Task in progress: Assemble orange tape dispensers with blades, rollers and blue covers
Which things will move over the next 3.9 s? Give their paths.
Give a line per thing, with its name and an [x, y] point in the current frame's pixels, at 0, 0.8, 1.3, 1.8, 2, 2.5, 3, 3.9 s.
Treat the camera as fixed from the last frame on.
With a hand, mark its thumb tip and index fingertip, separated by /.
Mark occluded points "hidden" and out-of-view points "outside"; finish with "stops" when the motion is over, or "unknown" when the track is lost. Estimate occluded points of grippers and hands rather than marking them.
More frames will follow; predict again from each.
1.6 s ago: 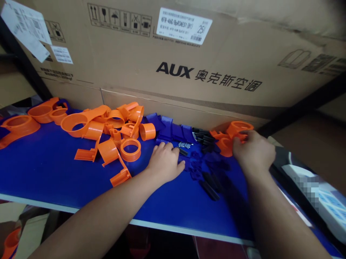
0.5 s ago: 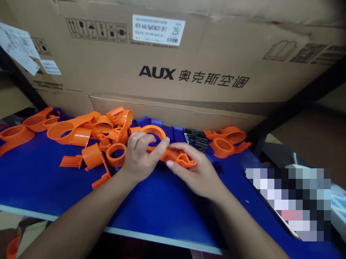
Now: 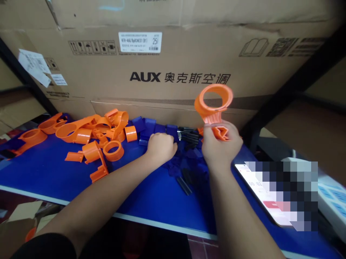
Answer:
orange tape dispenser body: [214, 114] [182, 122] [155, 136] [154, 138] [157, 138] [156, 139] [155, 140] [160, 138]
serrated metal blade: hidden [161, 138] [151, 147] [153, 145] [155, 148] [155, 147] [156, 149] [153, 150]
left hand: [174, 142]/[170, 144] [155, 135]/[157, 139] [144, 149]/[149, 145] [148, 149]/[149, 145] [150, 152]/[152, 148] [148, 151]/[151, 147] [144, 151]/[151, 148] [143, 150]/[151, 149]
right hand: [208, 125]/[208, 127] [180, 133]/[181, 136] [156, 147]/[156, 148] [158, 149]/[157, 148] [161, 148]/[158, 146] [159, 149]/[156, 146] [160, 150]/[157, 148] [162, 150]/[156, 143]

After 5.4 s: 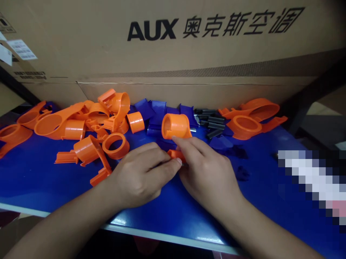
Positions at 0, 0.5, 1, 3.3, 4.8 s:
orange tape dispenser body: [176, 134] [182, 137] [189, 134] [242, 110] [178, 136]
serrated metal blade: hidden [171, 151] [173, 148] [239, 145] [169, 164]
left hand: [173, 164]/[180, 165] [173, 156]/[174, 148] [166, 154]/[159, 134] unknown
right hand: [187, 155]/[175, 136] [178, 153]/[189, 115] [175, 150]/[186, 136] [209, 135]/[245, 123] [181, 155]/[171, 138]

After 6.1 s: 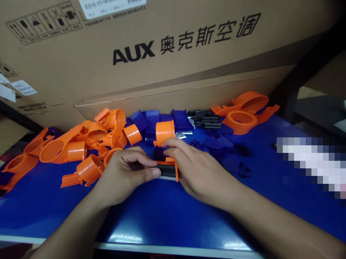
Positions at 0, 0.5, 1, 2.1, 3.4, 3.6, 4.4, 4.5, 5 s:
orange tape dispenser body: [167, 142] [171, 141] [163, 135] [216, 102] [178, 123] [179, 123] [179, 123] [177, 124] [167, 131]
serrated metal blade: [167, 178] [167, 171] [162, 163] [208, 126] [186, 155] [184, 156] [186, 157] [186, 158] [185, 161]
black roller: [165, 170] [168, 165] [164, 156] [208, 119] [185, 148] [183, 149] [184, 150] [184, 152] [183, 155]
blue plastic cover: hidden hidden hidden hidden [155, 143] [161, 147] [171, 147] [170, 150] [170, 155]
left hand: [161, 170]/[157, 168] [174, 179]/[172, 158] [160, 163]/[167, 145] [210, 165]/[200, 163] [158, 137]/[155, 128] [160, 141]/[159, 130] [176, 155]/[171, 131] [180, 157]/[174, 134] [180, 153]/[174, 146]
right hand: [177, 163]/[165, 157] [176, 163]/[166, 154] [176, 161]/[175, 125] [214, 109]/[220, 95] [181, 133]/[182, 121] [181, 135]/[182, 122] [183, 136]/[182, 124] [182, 137]/[181, 124] [176, 141]/[173, 137]

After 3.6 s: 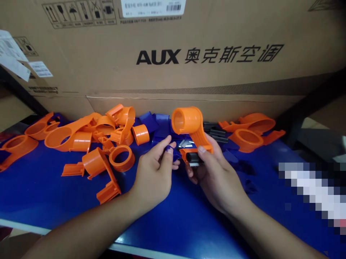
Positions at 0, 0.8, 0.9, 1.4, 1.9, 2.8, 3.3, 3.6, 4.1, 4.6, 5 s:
orange tape dispenser body: [194, 131] [194, 131] [191, 132] [180, 137] [180, 136] [181, 137] [180, 137] [183, 137] [180, 139] [184, 136] [177, 140]
serrated metal blade: [194, 164] [196, 166] [196, 167] [194, 170] [197, 168] [197, 168] [196, 171] [193, 174] [195, 176] [199, 177] [197, 178]
black roller: [194, 158] [195, 158] [194, 160] [193, 163] [194, 161] [196, 161] [194, 164] [192, 167] [194, 168] stops
blue plastic cover: [171, 152] [183, 154] [182, 156] [182, 161] [182, 160] [186, 161] [183, 161] [182, 165] [185, 167] stops
left hand: [172, 145]/[171, 134] [188, 162]/[184, 137] [193, 164]/[186, 140] [193, 161]/[186, 152] [183, 158]/[181, 152] [185, 160]/[183, 154] [198, 164]/[187, 162] [197, 166]/[186, 162] [197, 166]/[182, 162] [202, 177]/[191, 163] [200, 172]/[186, 168]
right hand: [196, 143]/[195, 130] [197, 145]/[195, 132] [196, 145]/[193, 133] [189, 148]/[183, 143] [192, 146]/[184, 142] [192, 146]/[185, 144] [190, 150]/[184, 144] [189, 152]/[184, 144] [190, 153]/[184, 147] [193, 156]/[186, 144] [189, 156]/[184, 151]

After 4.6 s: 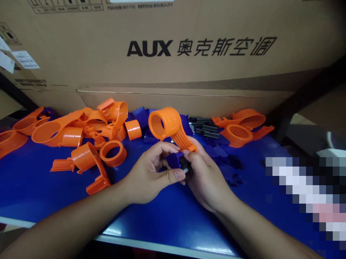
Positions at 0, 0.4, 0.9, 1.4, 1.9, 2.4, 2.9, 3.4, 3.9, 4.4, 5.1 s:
orange tape dispenser body: [172, 130] [166, 134] [168, 134] [167, 135] [169, 134] [170, 133] [173, 131] [173, 131] [176, 129] stops
left hand: [186, 169]/[178, 157] [184, 165]/[173, 162] [184, 164]/[174, 161] [179, 160]/[174, 160] [180, 158]/[178, 157] [175, 155]/[178, 153] [173, 152]/[177, 151] [172, 151]/[175, 151] [170, 149]/[174, 152] [171, 149]/[176, 150] [168, 146]/[174, 155]
right hand: [180, 150]/[176, 138] [176, 150]/[173, 145] [176, 154]/[173, 143] [177, 150]/[176, 147] [177, 150]/[179, 148] [178, 149]/[175, 145] [180, 149]/[178, 140] [180, 150]/[177, 138] stops

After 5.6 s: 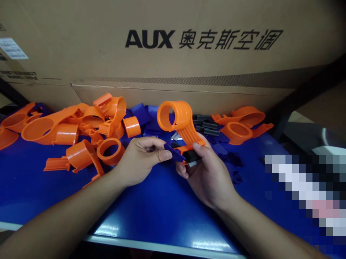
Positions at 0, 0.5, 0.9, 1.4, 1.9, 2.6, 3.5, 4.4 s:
orange tape dispenser body: [182, 124] [179, 125] [176, 128] [174, 130] [175, 128] [178, 127] [173, 128] [174, 127]
serrated metal blade: [192, 164] [191, 170] [186, 171] [184, 170] [186, 168] hidden [189, 176] hidden
black roller: [191, 156] [189, 162] [184, 164] [182, 163] [185, 160] [183, 160] [188, 167] [185, 162]
blue plastic cover: [174, 153] [173, 158] [174, 161] [174, 162] [177, 159] [176, 159] [179, 165] [175, 162]
left hand: [176, 150]/[171, 153] [175, 156]/[174, 155] [173, 158]/[173, 157] [174, 161]/[172, 160] [175, 163]/[180, 151] [185, 169]/[185, 151] [188, 179]/[185, 157] [187, 171]/[184, 156]
right hand: [191, 140]/[186, 132] [188, 144]/[184, 129] [184, 146]/[180, 130] [181, 147]/[178, 132] [183, 145]/[179, 134] [183, 147]/[183, 132] [182, 149]/[179, 137] [181, 150]/[179, 137]

